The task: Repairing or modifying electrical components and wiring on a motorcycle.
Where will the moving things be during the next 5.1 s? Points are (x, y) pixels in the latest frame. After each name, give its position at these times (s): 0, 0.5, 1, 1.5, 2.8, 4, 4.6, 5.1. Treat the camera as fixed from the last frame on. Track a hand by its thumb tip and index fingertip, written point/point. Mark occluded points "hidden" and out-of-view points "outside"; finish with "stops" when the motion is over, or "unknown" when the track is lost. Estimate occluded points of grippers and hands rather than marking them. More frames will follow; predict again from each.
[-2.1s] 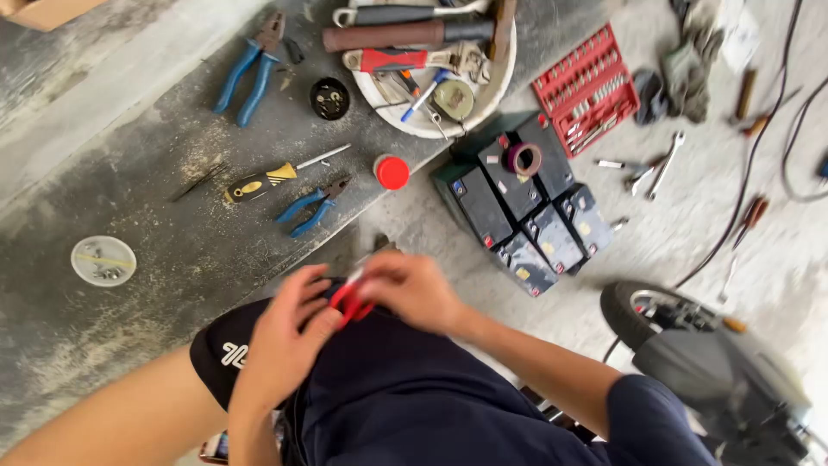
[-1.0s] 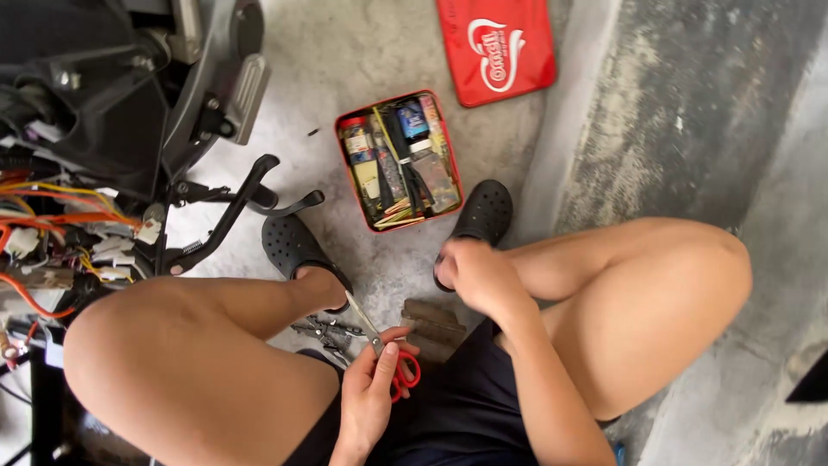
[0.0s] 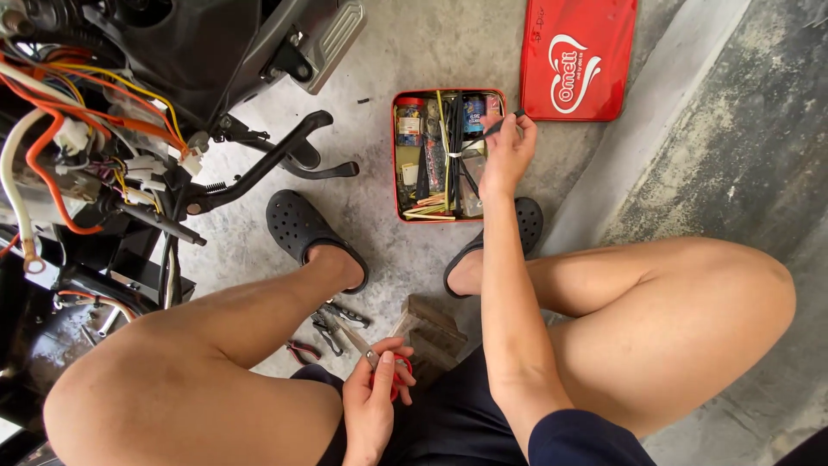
red-handled scissors: (376, 360) (420, 363) (493, 238) (505, 210) hidden (327, 366) stops
long black heat-shrink tubing: (484, 135) (499, 154) (519, 171) (510, 173) (430, 209) stops
short black heat-shrink sleeve: hidden hidden hidden (546, 194) (454, 209) (244, 413) (124, 451) (131, 441)
left hand: (387, 356)/(400, 340) (425, 384)/(418, 330) (504, 238)/(505, 253) (515, 222)/(492, 228) (428, 268)/(432, 253) (268, 410)/(239, 394) (148, 439)/(94, 448) (167, 427)/(117, 427)
right hand: (513, 117)/(511, 119) (531, 151)/(532, 144) (542, 203)/(539, 186) (534, 207)/(542, 190) (457, 216)/(441, 201) (320, 364)/(311, 345) (139, 458)/(96, 443) (144, 449)/(110, 448)

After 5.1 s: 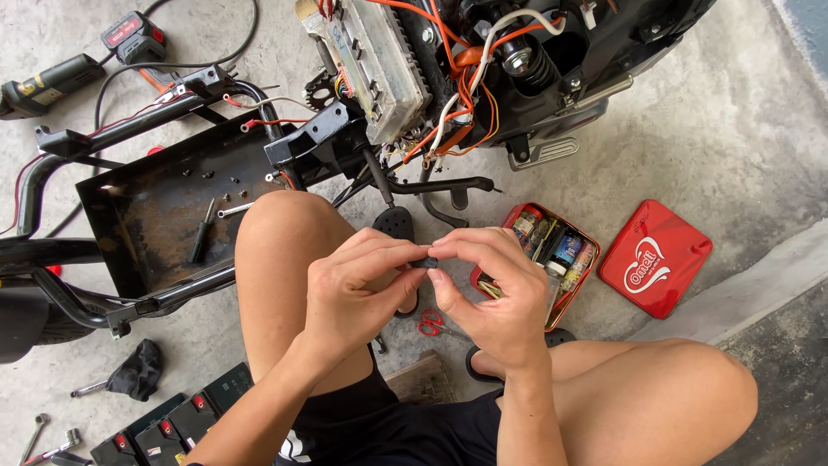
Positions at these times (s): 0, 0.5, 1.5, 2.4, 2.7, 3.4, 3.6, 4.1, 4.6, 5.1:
short black heat-shrink sleeve: (423, 261) (422, 253) (421, 255) (420, 254) (411, 268) (430, 276) (425, 272) (434, 261) (414, 288) (398, 260)
left hand: (423, 272)/(423, 249) (419, 259)/(417, 239) (416, 263)/(416, 243) (420, 261)/(415, 245) (415, 271)/(410, 252) (425, 279)/(423, 261) (426, 276)/(424, 263) (431, 267)/(438, 254) (419, 289)/(416, 270) (397, 263)/(396, 249)
right hand: (432, 270)/(440, 252) (430, 262)/(438, 249) (435, 254)/(425, 255) (433, 249)/(427, 251) (450, 241)/(429, 255) (438, 280)/(453, 269) (436, 275)/(446, 264) (460, 262)/(453, 255) (425, 286)/(417, 280) (429, 235)/(411, 244)

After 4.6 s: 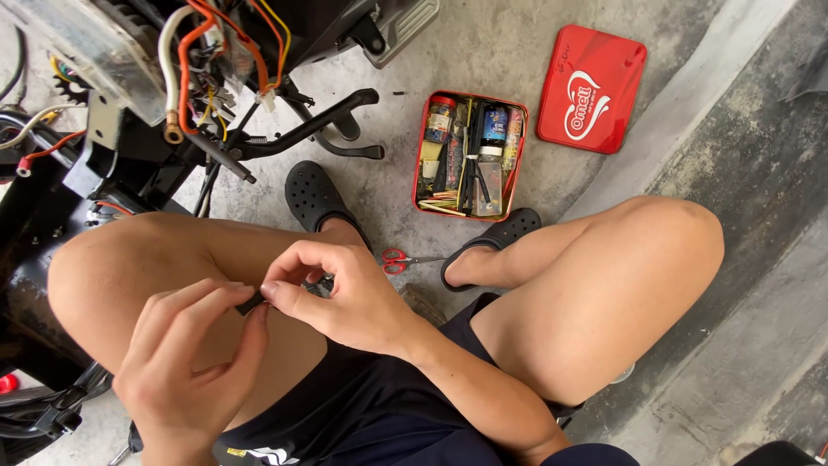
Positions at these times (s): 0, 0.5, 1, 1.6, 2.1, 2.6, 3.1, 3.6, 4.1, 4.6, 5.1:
short black heat-shrink sleeve: (251, 302) (213, 280) (135, 195) (118, 180) (117, 167) (112, 162) (105, 156) (106, 156) (109, 151) (112, 138) (117, 133)
white wire with ring terminal: (166, 58) (166, 58) (146, 66) (149, 71) (152, 72) (147, 74) (147, 75) (156, 72) (154, 71) (157, 65) (155, 65)
left hand: (256, 301)/(228, 288) (220, 282)/(198, 273) (149, 193)/(104, 180) (133, 184)/(89, 169) (128, 175)/(87, 156) (125, 167)/(80, 146) (119, 153)/(79, 140) (132, 162)/(78, 136) (126, 158)/(86, 140) (129, 141)/(84, 127) (131, 134)/(89, 122)
right hand: (268, 291)/(264, 284) (255, 225)/(248, 240) (179, 109)/(151, 109) (170, 114)/(151, 116) (172, 116)/(156, 116) (169, 114)/(151, 115) (183, 98)/(161, 106) (185, 101)/(164, 108) (182, 103)/(162, 110) (186, 102)/(164, 104) (185, 98)/(167, 102)

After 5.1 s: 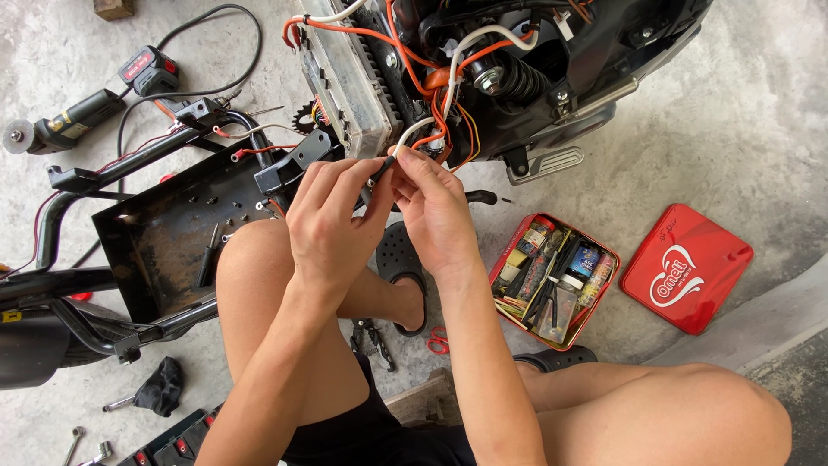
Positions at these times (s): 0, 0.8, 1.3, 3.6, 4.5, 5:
left hand: (384, 171)/(376, 159) (384, 176)/(375, 160) (381, 177)/(372, 160) outside outside unknown

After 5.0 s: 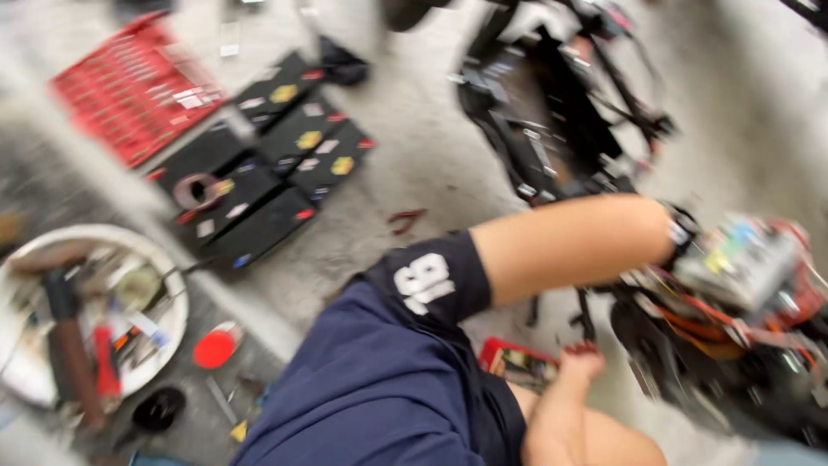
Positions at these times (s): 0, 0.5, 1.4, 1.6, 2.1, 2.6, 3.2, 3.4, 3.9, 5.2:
short black heat-shrink sleeve: hidden hidden (711, 346) (698, 354) (690, 355) (691, 353) (692, 349) (693, 347) (694, 346) (710, 323)
white wire with ring terminal: hidden (662, 270) (749, 342) (744, 345) (741, 343) (742, 343) (739, 341) (740, 339) (741, 338) (713, 318)
black and gold lighter: hidden hidden (759, 306) (743, 322) (721, 333) (712, 331) (717, 328) (718, 326) (713, 325) (733, 284)
right hand: (601, 341)/(594, 339) (649, 338)/(633, 325) (703, 338)/(687, 335) (691, 351)/(679, 350) (681, 358)/(673, 357) (680, 355)/(671, 356) (681, 348)/(671, 350) (681, 347)/(671, 349) (685, 346)/(675, 348) (730, 322)/(735, 316)

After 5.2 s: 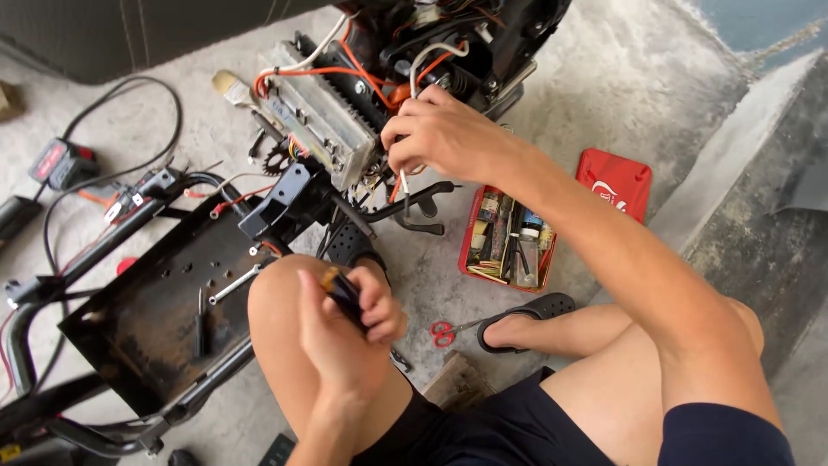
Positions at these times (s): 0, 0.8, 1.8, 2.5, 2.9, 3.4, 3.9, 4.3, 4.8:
short black heat-shrink sleeve: (408, 202) hidden (429, 192) (419, 195) (420, 196) (420, 198) (420, 205) (392, 204) (408, 204)
white wire with ring terminal: (404, 179) hidden (419, 181) (415, 182) (415, 183) (416, 184) (416, 191) (389, 164) (405, 165)
black and gold lighter: (345, 295) (435, 231) (445, 233) (456, 230) (454, 230) (454, 232) (454, 229) (395, 262) (374, 272)
left hand: (312, 267)/(366, 309) (421, 222)/(447, 245) (430, 209)/(452, 235) (440, 207)/(460, 222) (435, 208)/(457, 223) (433, 211)/(457, 225) (432, 209)/(459, 225) (401, 252)/(410, 255) (378, 254)/(379, 256)
right hand: (404, 178)/(397, 170) (423, 184)/(430, 185) (417, 164)/(419, 162) (414, 164)/(418, 165) (416, 164)/(420, 167) (417, 168)/(419, 169) (406, 172)/(399, 169) (428, 170)/(413, 149) (419, 209)/(406, 213)

